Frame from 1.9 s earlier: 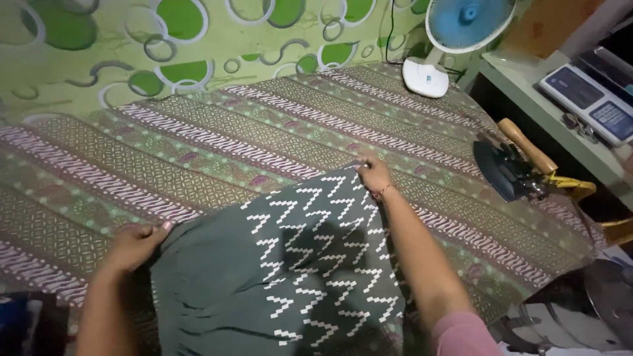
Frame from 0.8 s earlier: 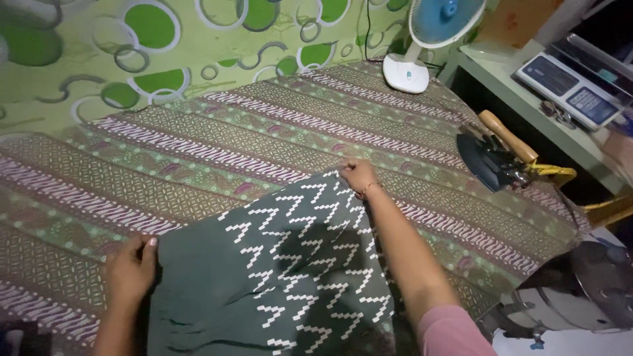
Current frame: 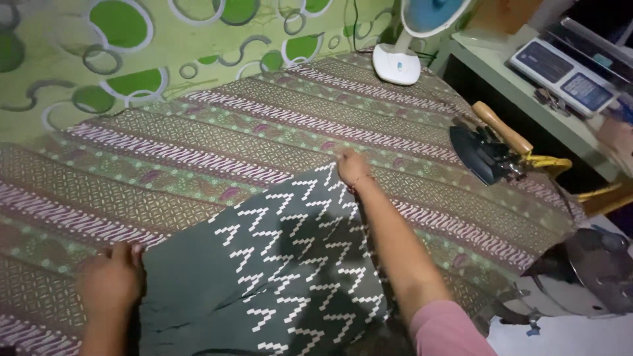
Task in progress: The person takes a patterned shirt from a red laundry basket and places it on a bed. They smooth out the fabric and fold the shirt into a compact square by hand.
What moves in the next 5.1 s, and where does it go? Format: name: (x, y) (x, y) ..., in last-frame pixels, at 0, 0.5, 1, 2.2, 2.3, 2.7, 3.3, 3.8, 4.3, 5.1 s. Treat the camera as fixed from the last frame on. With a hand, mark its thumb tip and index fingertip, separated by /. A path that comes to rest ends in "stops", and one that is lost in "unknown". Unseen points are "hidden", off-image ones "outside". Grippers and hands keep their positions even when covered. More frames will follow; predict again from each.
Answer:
dark green garment with white zigzag pattern: (262, 274) (251, 278) (263, 313) (262, 307) (260, 302) (267, 304) (265, 308) (262, 308) (263, 303) (253, 301)
left hand: (135, 250)/(123, 253) outside/(245, 336) outside outside outside (174, 348)/(141, 355) (164, 338)/(126, 354) (144, 339)/(116, 351) (153, 344)/(142, 345) (255, 319)/(247, 305)
right hand: (342, 159)/(342, 156) (385, 250)/(387, 227) (418, 283)/(419, 282) (362, 298)/(366, 266) (389, 287)/(401, 255) (354, 314)/(362, 278) (323, 349)/(324, 317) (326, 350)/(325, 313) (309, 304)/(303, 274) (379, 237)/(384, 226)

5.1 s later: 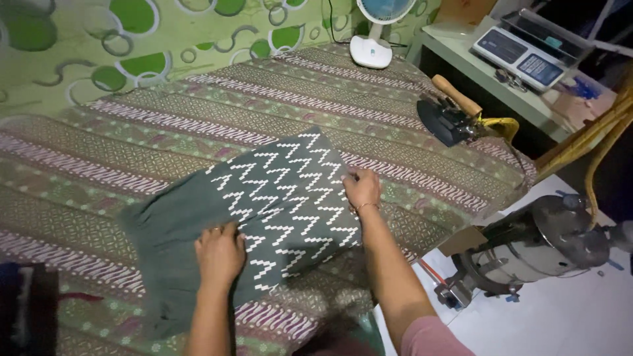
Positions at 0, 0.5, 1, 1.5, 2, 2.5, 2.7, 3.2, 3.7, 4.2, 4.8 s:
left hand: (243, 238)/(236, 229) (232, 236)/(229, 239) (230, 236)/(231, 234) (231, 234)/(229, 236) (230, 233)/(229, 235) (227, 232)/(228, 226) (268, 242)/(268, 233) (272, 269)/(253, 241) (252, 306)/(250, 300) (245, 310)/(244, 301) (248, 313)/(249, 304)
right hand: (345, 181)/(350, 173) (343, 180)/(346, 180) (333, 182)/(351, 160) (352, 174)/(355, 170) (357, 181)/(356, 175) (358, 180)/(360, 166) (304, 200)/(296, 200) (349, 194)/(359, 175) (373, 220)/(378, 219) (384, 219)/(384, 213) (383, 223)/(390, 205)

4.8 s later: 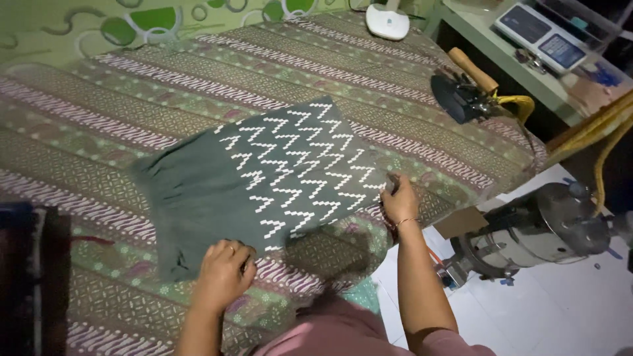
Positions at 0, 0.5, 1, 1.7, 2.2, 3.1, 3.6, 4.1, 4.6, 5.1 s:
left hand: (249, 264)/(250, 256) (235, 240)/(218, 213) (212, 289)/(203, 270) (194, 285)/(187, 281) (247, 228)/(229, 204) (247, 226)/(226, 199) (232, 185)/(215, 171) (233, 180)/(213, 163) (214, 157)/(193, 143) (212, 155)/(191, 142)
right hand: (384, 193)/(393, 176) (289, 220)/(290, 192) (363, 212)/(359, 194) (378, 203)/(366, 198) (291, 194)/(290, 172) (329, 164)/(331, 148) (249, 183)/(244, 162) (299, 114)/(311, 100) (287, 117)/(292, 103) (257, 183)/(250, 155)

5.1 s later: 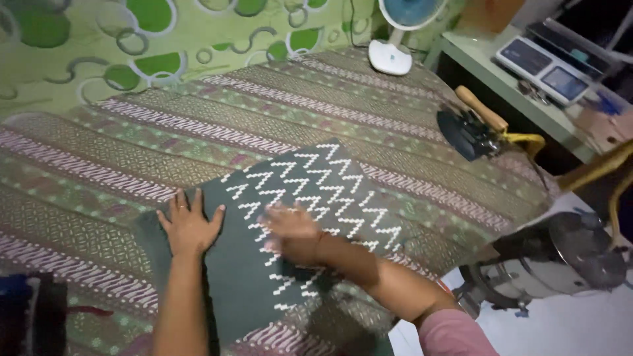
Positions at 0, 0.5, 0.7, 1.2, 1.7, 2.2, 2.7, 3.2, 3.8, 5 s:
dark green garment with white zigzag pattern: (267, 242) (261, 248) (264, 249) (261, 246) (267, 249) (268, 250) (268, 252) (265, 240) (270, 247) (245, 230)
left hand: (221, 209)/(199, 194) (267, 254)/(249, 233) (268, 267)/(265, 244) (267, 290)/(250, 259) (185, 347)/(145, 340) (186, 324)/(150, 327) (181, 317)/(178, 277) (142, 315)/(171, 272) (174, 299)/(173, 289) (174, 289)/(143, 284)
right hand: (269, 243)/(261, 213) (325, 209)/(326, 194) (356, 193)/(368, 178) (327, 230)/(328, 208) (395, 245)/(410, 231) (388, 241)/(402, 229) (377, 224)/(388, 219) (371, 207)/(369, 201) (382, 208)/(370, 207) (359, 212)/(375, 198)

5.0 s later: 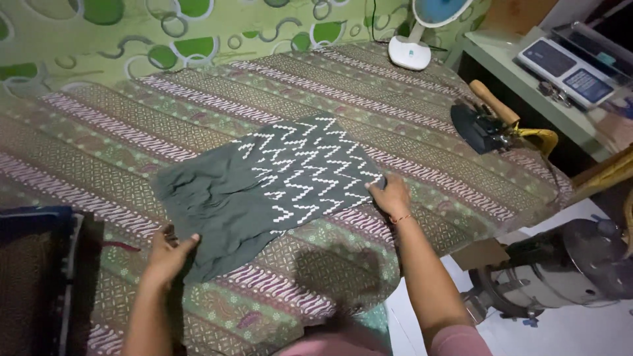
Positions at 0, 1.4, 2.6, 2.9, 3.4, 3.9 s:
dark green garment with white zigzag pattern: (262, 192) (278, 218) (271, 213) (274, 211) (274, 211) (278, 206)
left hand: (198, 234)/(171, 228) (174, 208)/(159, 204) (190, 188)/(186, 188) (186, 199)/(185, 195) (181, 179)/(167, 183) (246, 192)/(223, 172)
right hand: (368, 187)/(384, 177) (353, 211)/(352, 190) (329, 132)/(335, 128) (330, 127)/(336, 126) (329, 125)/(336, 120) (278, 159)/(273, 146)

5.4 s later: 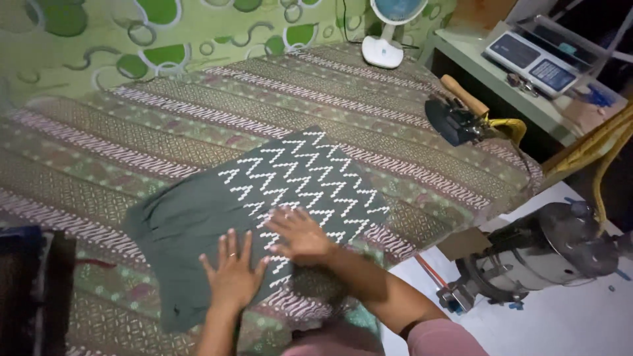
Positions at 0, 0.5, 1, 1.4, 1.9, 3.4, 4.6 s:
left hand: (265, 258)/(245, 233) (240, 306)/(231, 293) (235, 299)/(234, 290) (233, 299)/(235, 294) (239, 278)/(231, 273) (167, 313)/(160, 287) (238, 286)/(219, 261)
right hand: (276, 244)/(271, 218) (381, 203)/(390, 195) (385, 212)/(387, 206) (396, 206)/(390, 202) (326, 213)/(329, 199) (241, 291)/(239, 282) (252, 306)/(249, 302)

